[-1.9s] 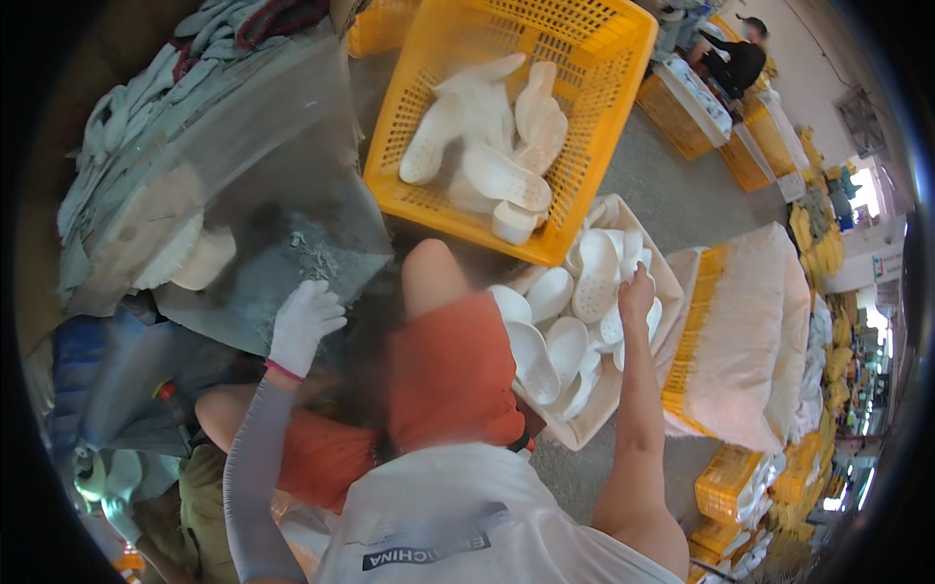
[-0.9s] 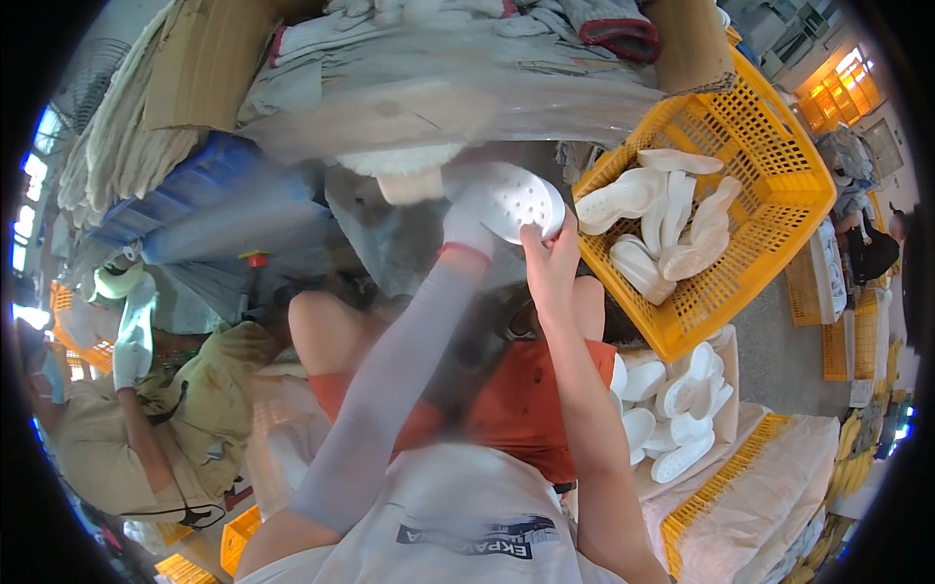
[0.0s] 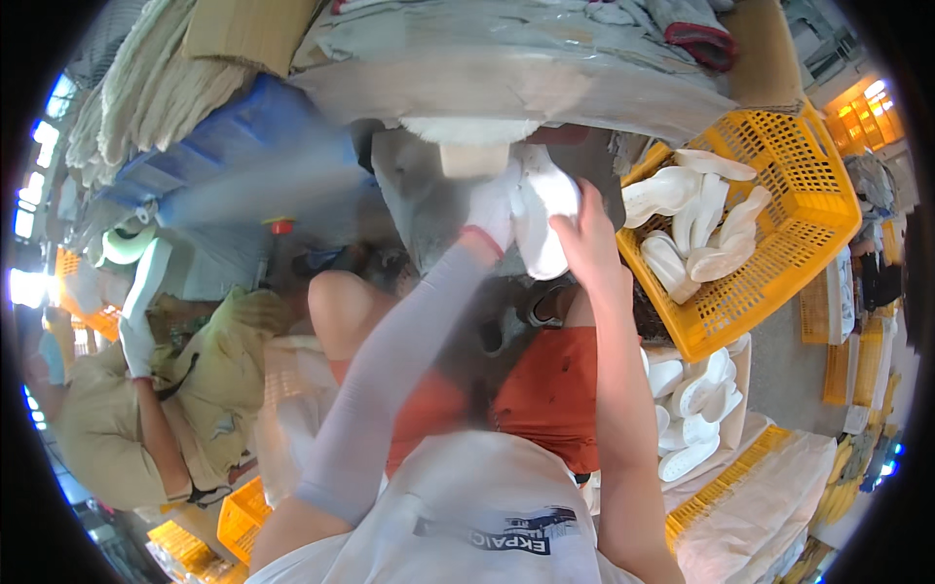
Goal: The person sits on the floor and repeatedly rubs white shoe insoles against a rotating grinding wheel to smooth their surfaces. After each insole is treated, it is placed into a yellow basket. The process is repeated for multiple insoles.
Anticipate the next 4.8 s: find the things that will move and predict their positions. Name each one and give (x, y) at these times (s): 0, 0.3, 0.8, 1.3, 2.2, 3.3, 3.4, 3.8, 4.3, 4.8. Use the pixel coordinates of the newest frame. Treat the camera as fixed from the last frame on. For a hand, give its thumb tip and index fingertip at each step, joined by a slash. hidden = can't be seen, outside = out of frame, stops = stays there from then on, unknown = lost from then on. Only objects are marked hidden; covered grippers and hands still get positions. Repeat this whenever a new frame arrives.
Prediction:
white shoe insole: (542, 209) (543, 189) (489, 200) (519, 220) (547, 189) (555, 230) (561, 223) (555, 211) (569, 200) (545, 222)
left hand: (529, 184)/(526, 179) (526, 187)/(516, 181) (478, 198)/(468, 198) (505, 183)/(508, 182) (540, 201)/(542, 189) (537, 234)/(555, 234) (554, 236)/(561, 228) (550, 211)/(551, 186) (543, 195)/(571, 193) (529, 217)/(550, 217)
right hand: (554, 208)/(575, 178) (559, 223)/(573, 194) (538, 175)/(534, 181) (522, 199)/(528, 186) (581, 224)/(578, 193) (535, 297)/(589, 260) (559, 280)/(603, 246) (590, 234)/(600, 209) (567, 255)/(608, 214) (529, 284)/(576, 247)

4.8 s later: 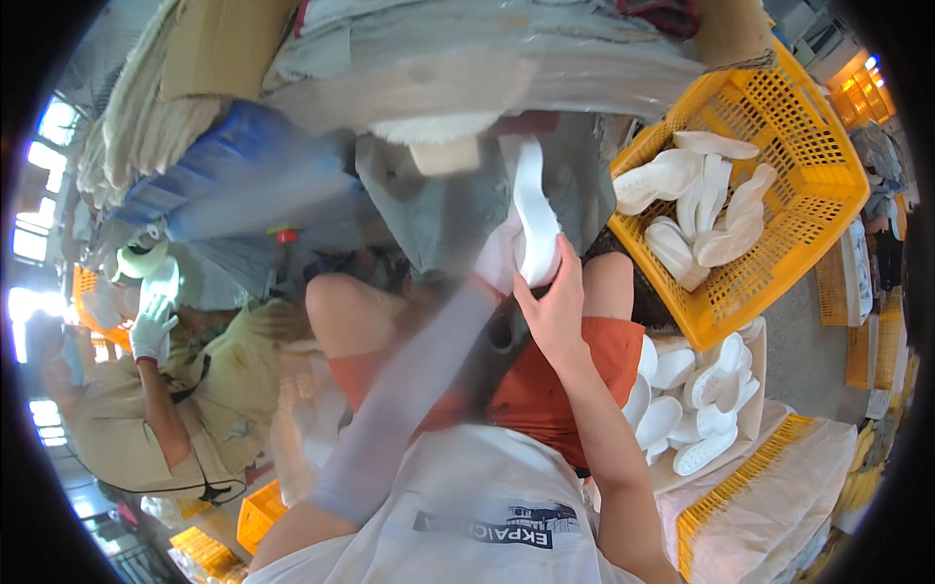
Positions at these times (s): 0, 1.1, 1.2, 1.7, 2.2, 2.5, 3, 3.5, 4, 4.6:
white shoe insole: (533, 213) (529, 224) (542, 210) (553, 246) (471, 226) (462, 240) (465, 186) (463, 230) (515, 227) (469, 240)
left hand: (519, 209)/(541, 208) (536, 232)/(540, 221) (545, 225)/(553, 199) (547, 293)/(528, 229) (455, 181)/(481, 187) (469, 184)/(497, 195) (470, 176)/(493, 169) (503, 186)/(499, 194) (483, 176)/(498, 173) (418, 168)/(447, 160)
right hand: (518, 275)/(563, 235) (555, 253)/(568, 227) (573, 242)/(569, 232) (593, 285)/(582, 288) (475, 267)/(500, 252) (460, 268)/(483, 243) (454, 203)/(482, 182) (473, 258)/(490, 246) (465, 202)/(482, 194) (490, 263)/(502, 235)

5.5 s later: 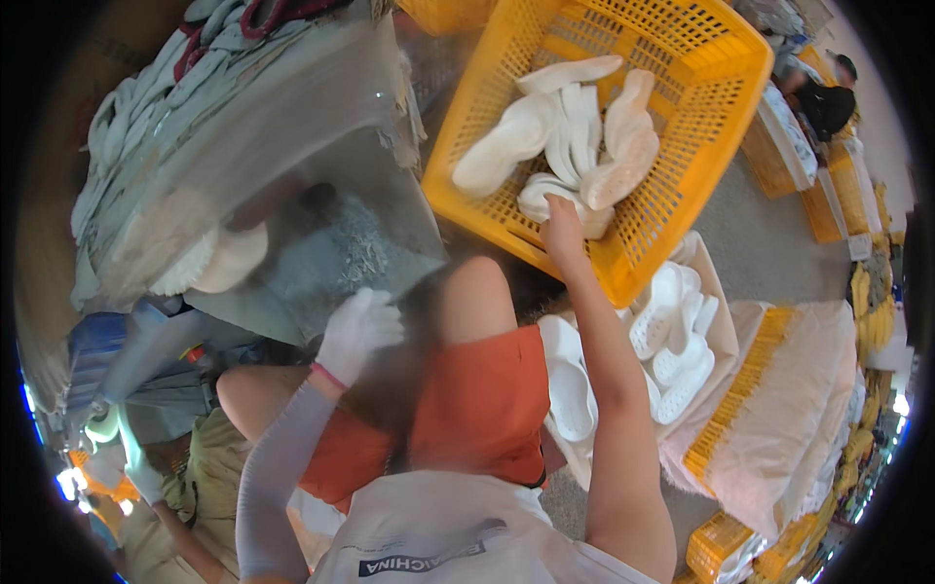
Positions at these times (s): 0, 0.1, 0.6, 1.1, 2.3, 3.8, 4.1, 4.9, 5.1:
white shoe insole: hidden hidden hidden (600, 170) (356, 240) (349, 220) (326, 227) (310, 284) (323, 272)
left hand: (362, 293)/(384, 300) (362, 302)/(381, 308) (455, 269)/(470, 266) (444, 255)/(455, 248) (338, 226)/(354, 212) (323, 205)/(339, 195) (308, 223)/(323, 220) (302, 273)/(310, 269) (307, 250)/(317, 242)
right hand: (555, 223)/(555, 209) (544, 200)/(543, 192) (554, 208)/(536, 178) (565, 186)/(561, 162) (386, 279)/(400, 216) (355, 247)/(357, 203) (332, 238)/(328, 212) (320, 225)/(332, 205) (310, 258)/(326, 217)

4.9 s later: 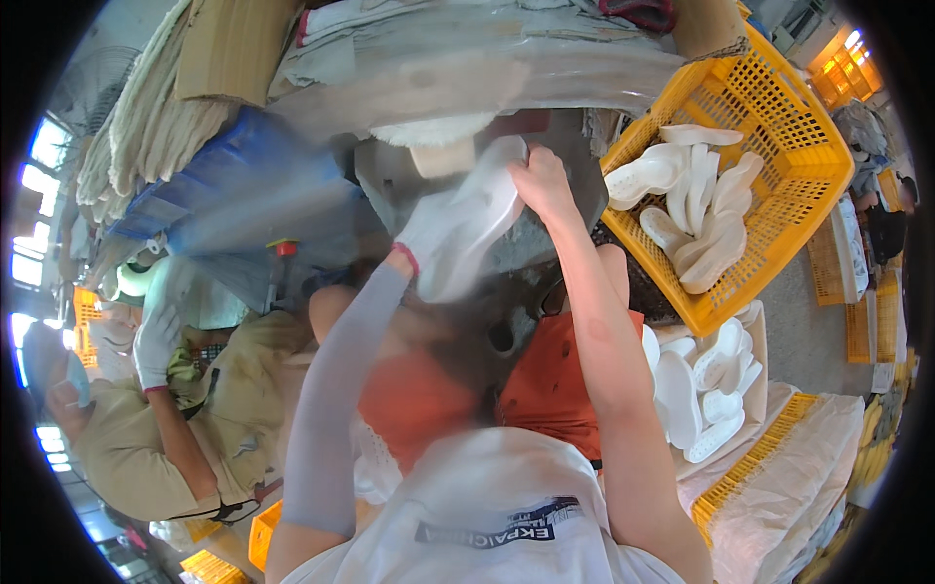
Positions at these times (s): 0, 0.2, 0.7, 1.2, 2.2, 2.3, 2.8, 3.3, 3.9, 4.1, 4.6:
white shoe insole: (475, 219) (494, 212) (510, 246) (516, 266) (472, 187) (469, 189) (477, 237) (521, 240) (471, 221) (485, 262) (660, 328)
left hand: (478, 204)/(477, 206) (487, 188)/(492, 187) (481, 198)/(489, 186) (477, 214)/(500, 210) (447, 172)/(475, 168) (457, 177)/(484, 171) (473, 182)/(484, 188) (485, 178)/(501, 178) (409, 168)/(428, 156) (445, 193)/(466, 195) (611, 271)/(622, 269)
right hand: (510, 171)/(518, 162) (498, 193)/(515, 168) (529, 258)/(522, 246) (538, 286)/(526, 285) (469, 206)/(490, 194) (463, 213)/(481, 192) (474, 272)/(484, 242) (456, 207)/(468, 190) (496, 227)/(494, 214) (493, 321)/(520, 269) (744, 236)/(744, 226)

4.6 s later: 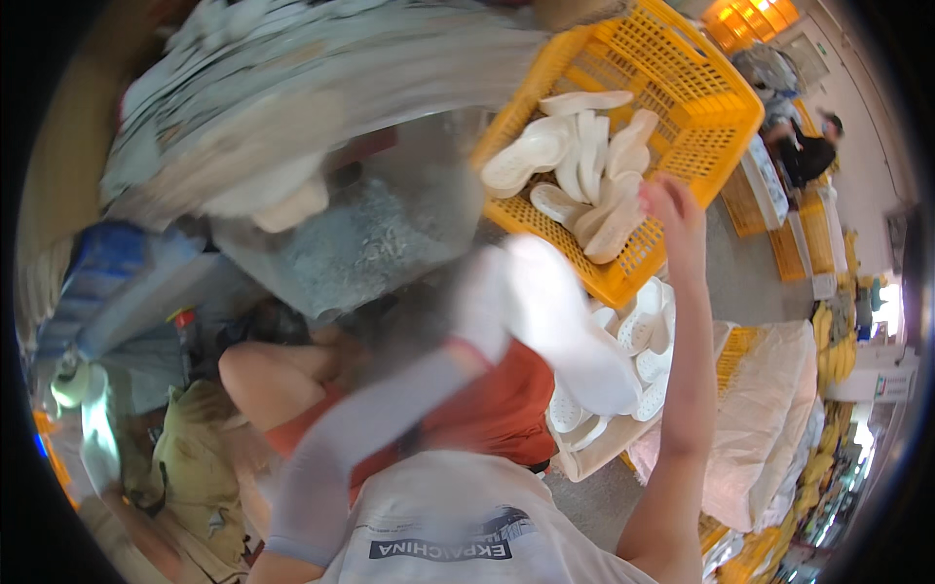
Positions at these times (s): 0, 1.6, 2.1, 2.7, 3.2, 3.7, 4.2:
white shoe insole: (567, 321) (635, 348) stops
white shoe insole: hidden (354, 258) (416, 199) (388, 193) (349, 214) (366, 254) (417, 295)
left hand: (501, 273)/(514, 267) (347, 208)/(347, 212) (393, 191)/(385, 182) (349, 186)/(364, 180) (335, 221)/(325, 226) (355, 227)/(360, 220) (377, 251)/(402, 243)
right hand: (645, 206)/(643, 195) (372, 187)/(388, 169) (454, 227)/(465, 186) (419, 206)/(418, 177) (385, 193)/(385, 192) (365, 205)/(378, 179) (440, 308)/(428, 312)

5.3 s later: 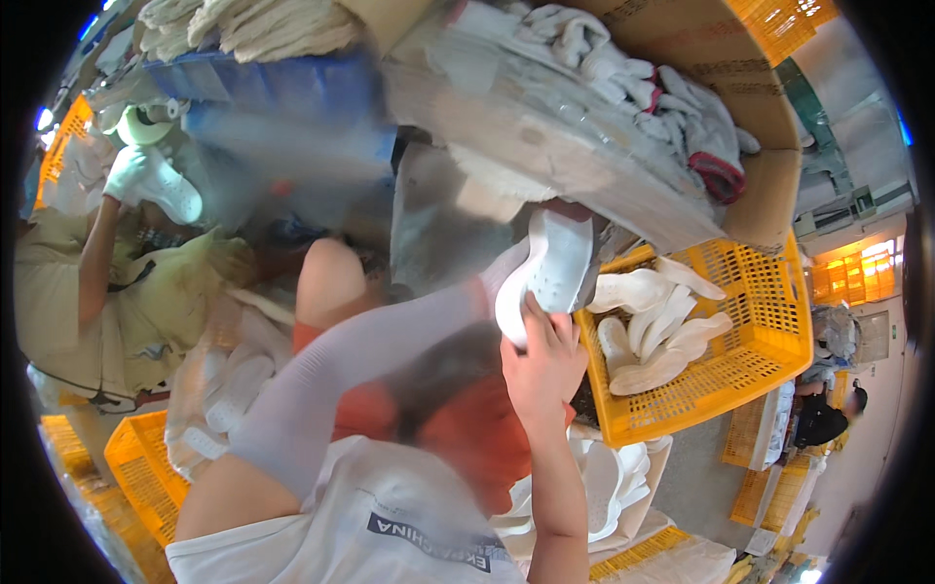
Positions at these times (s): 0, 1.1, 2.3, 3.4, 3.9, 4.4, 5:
white shoe insole: (545, 272) (481, 260) (484, 256) (471, 285) (525, 321) (645, 522) hidden
left hand: (537, 242)/(559, 246) (475, 221)/(497, 232) (463, 209)/(491, 225) (453, 208)/(466, 217) (480, 267)/(501, 269) (487, 289)/(486, 300) (469, 303)/(466, 309)
right hand: (511, 334)/(525, 301) (459, 297)/(486, 287) (473, 288)/(486, 290) (468, 327)/(484, 298) (519, 419)/(544, 390) (605, 528)/(623, 533) (617, 312)/(617, 321)

